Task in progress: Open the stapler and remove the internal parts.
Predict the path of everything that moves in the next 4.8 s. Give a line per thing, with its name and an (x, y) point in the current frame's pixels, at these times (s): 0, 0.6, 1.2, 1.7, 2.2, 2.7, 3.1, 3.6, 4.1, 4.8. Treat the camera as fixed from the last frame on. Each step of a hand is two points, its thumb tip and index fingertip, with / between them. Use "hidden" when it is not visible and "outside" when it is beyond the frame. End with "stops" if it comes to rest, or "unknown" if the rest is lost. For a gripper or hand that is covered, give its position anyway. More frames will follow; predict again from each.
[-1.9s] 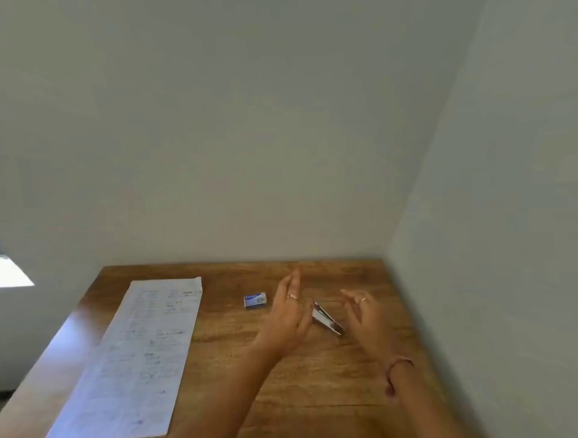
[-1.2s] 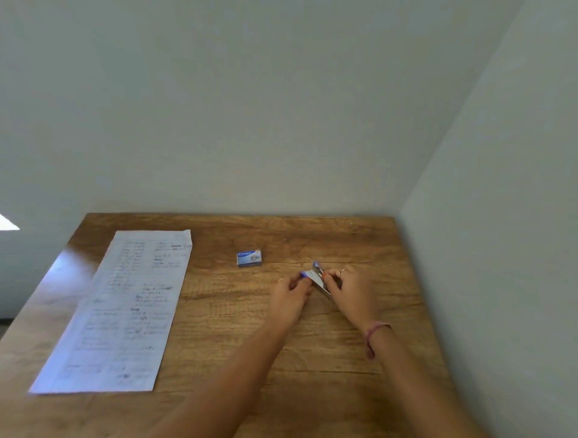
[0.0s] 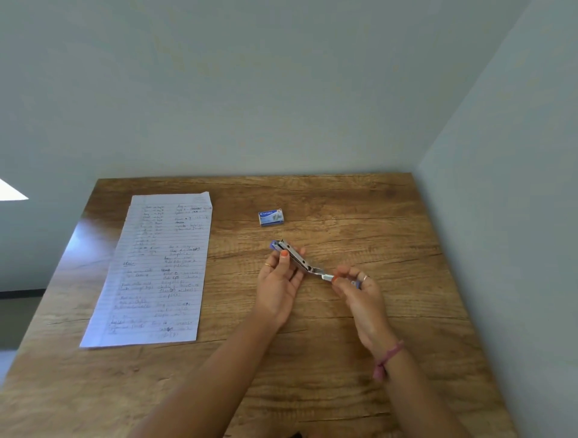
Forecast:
silver stapler with blue tips: (309, 268) (316, 277) (293, 248) (306, 262) (312, 267) (317, 271) (321, 273) (307, 276) stops
left hand: (289, 254)/(293, 248) (295, 257)/(298, 239) (295, 254)/(300, 245) (287, 256)/(286, 243) (301, 277)/(297, 263) (310, 281)/(301, 268) (297, 271)/(301, 263) (304, 247)/(317, 253) stops
right hand: (332, 280)/(333, 271) (295, 250)/(292, 244) (293, 252)/(300, 254) (337, 254)/(339, 245) (344, 261)/(357, 249) (323, 264)/(335, 255) (314, 263)/(318, 246) (299, 265)/(301, 263) (309, 237)/(303, 243) (302, 247)/(299, 253)

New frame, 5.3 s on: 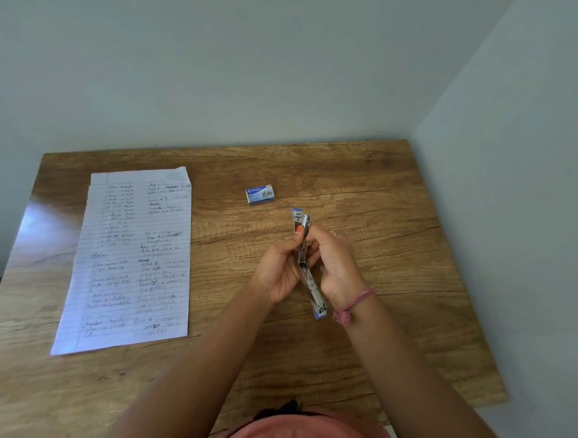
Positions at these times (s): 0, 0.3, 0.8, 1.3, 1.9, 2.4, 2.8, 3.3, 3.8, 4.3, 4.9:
left hand: (304, 231)/(319, 232) (303, 230)/(314, 233) (303, 231)/(315, 233) (302, 229)/(314, 233) (296, 227)/(311, 228) stops
right hand: (300, 231)/(296, 234) (299, 235)/(292, 230) (299, 236)/(293, 231) (298, 236)/(294, 233) (295, 226)/(291, 222) (295, 226)/(297, 219) (298, 217)/(296, 221) (300, 221)/(298, 225) (298, 236)/(296, 230) (296, 234)/(290, 229) (294, 226)/(289, 229)

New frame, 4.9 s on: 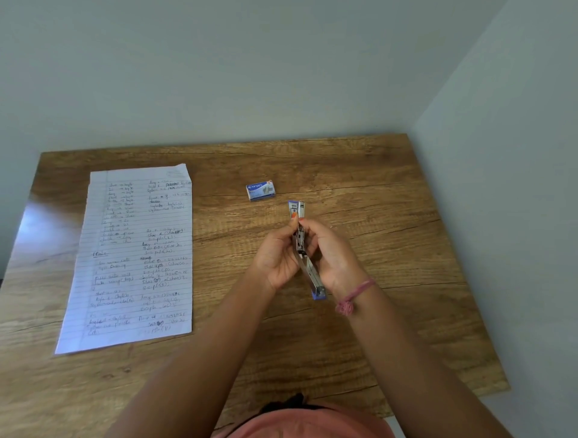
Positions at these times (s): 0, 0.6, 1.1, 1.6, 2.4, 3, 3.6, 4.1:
silver stapler with blue tips: (302, 253) (302, 253) (303, 252) (299, 248) (293, 250) (289, 245) (310, 223) (311, 225)
left hand: (299, 218)/(314, 222) (301, 219)/(314, 222) (303, 220)/(316, 225) (296, 216)/(311, 220) (293, 213)/(308, 218) (310, 214)/(311, 224) (319, 223)/(304, 228) (318, 227)/(305, 221)
right hand: (296, 221)/(291, 224) (300, 210)/(299, 217) (299, 218)/(292, 217) (299, 230)/(297, 219) (326, 224)/(318, 195) (319, 237)/(309, 227) (310, 233)/(296, 229) (314, 236)/(302, 230)

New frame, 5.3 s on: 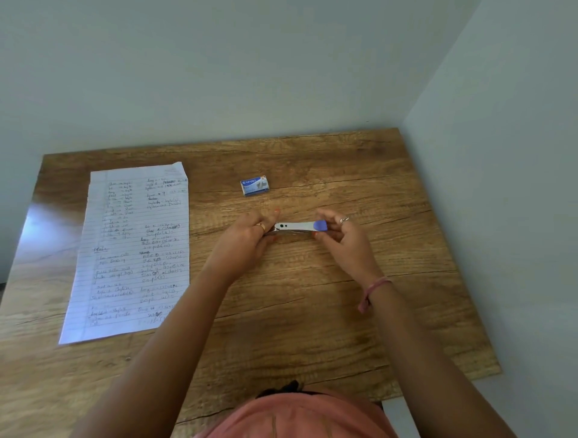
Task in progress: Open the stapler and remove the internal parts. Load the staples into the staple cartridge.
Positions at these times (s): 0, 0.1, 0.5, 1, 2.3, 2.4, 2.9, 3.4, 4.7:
silver stapler with blue tips: (287, 227) (288, 224) (272, 213) (277, 221) (326, 222) (326, 221) (327, 221) (314, 223) (314, 223)
small blue staple box: (255, 185) (255, 185) (255, 185) (255, 185) (255, 185) (255, 185) (255, 185) (256, 186) (263, 264)
left hand: (274, 232)/(278, 202) (271, 233)/(278, 204) (269, 223)/(260, 204) (280, 226)/(285, 227) (242, 205)/(250, 208) (241, 205)/(250, 208) (239, 201)/(245, 203) (259, 195)/(241, 170) (250, 278)/(243, 238)
right hand: (314, 231)/(314, 208) (313, 231)/(312, 210) (318, 227)/(322, 209) (309, 214)/(313, 196) (319, 194)/(315, 193) (319, 196)/(316, 190) (321, 188)/(317, 188) (325, 171)/(318, 168) (271, 260)/(277, 249)

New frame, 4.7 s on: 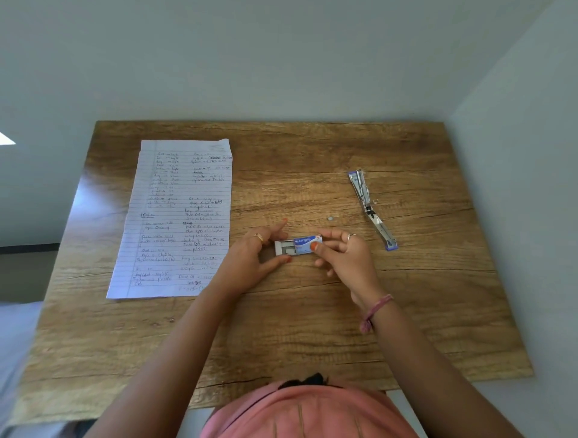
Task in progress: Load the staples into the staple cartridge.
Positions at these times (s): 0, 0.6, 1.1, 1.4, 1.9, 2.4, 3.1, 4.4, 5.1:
small blue staple box: (303, 245) (306, 247) (305, 246) (300, 237) (292, 241) (309, 240) (310, 240) (312, 244) (306, 243)
short strip of staples: (287, 245) (287, 245) (287, 245) (298, 244) (317, 244) (335, 243) (344, 249) hidden hidden
left hand: (289, 257)/(286, 218) (289, 258)/(287, 221) (286, 256)/(286, 233) (289, 257)/(284, 238) (289, 261)/(284, 238) (288, 255)/(284, 235) (289, 252)/(286, 230) stops
right hand: (311, 242)/(318, 231) (337, 224)/(332, 218) (322, 223)/(321, 223) (289, 242)/(298, 250) (290, 240)/(304, 245) (332, 246)/(338, 249) (329, 215)/(339, 225) (322, 252)/(311, 226) (310, 245)/(302, 226)

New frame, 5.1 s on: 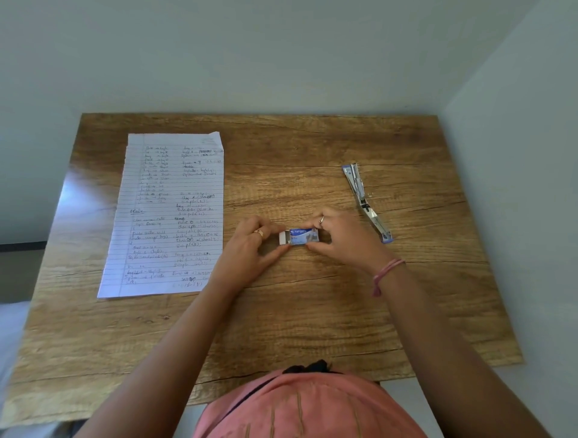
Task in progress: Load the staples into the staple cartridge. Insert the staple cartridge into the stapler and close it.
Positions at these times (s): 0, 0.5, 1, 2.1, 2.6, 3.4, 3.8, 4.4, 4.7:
silver stapler with blue tips: (365, 204) (365, 204) (365, 204) (365, 204) (365, 204) (365, 204) (368, 204) (368, 218) (366, 239)
small blue staple box: (301, 237) (295, 238) (294, 236) (293, 218) (297, 175) stops
short strip of staples: hidden hidden hidden (334, 242) (377, 186) hidden hidden hidden hidden
left hand: (287, 243)/(283, 224) (286, 247)/(277, 216) (292, 250)/(277, 212) (302, 227)/(281, 199) (300, 184)/(285, 149) (351, 194)/(364, 190) (355, 191)/(368, 193) (358, 200)/(366, 195) (359, 215)/(371, 211)
right hand: (305, 239)/(297, 220) (295, 242)/(290, 220) (307, 243)/(297, 216) (335, 245)/(335, 235) (380, 188)/(378, 179) (365, 185)/(363, 184) (369, 186)/(369, 184) (378, 191)/(378, 182) (370, 212)/(370, 199)

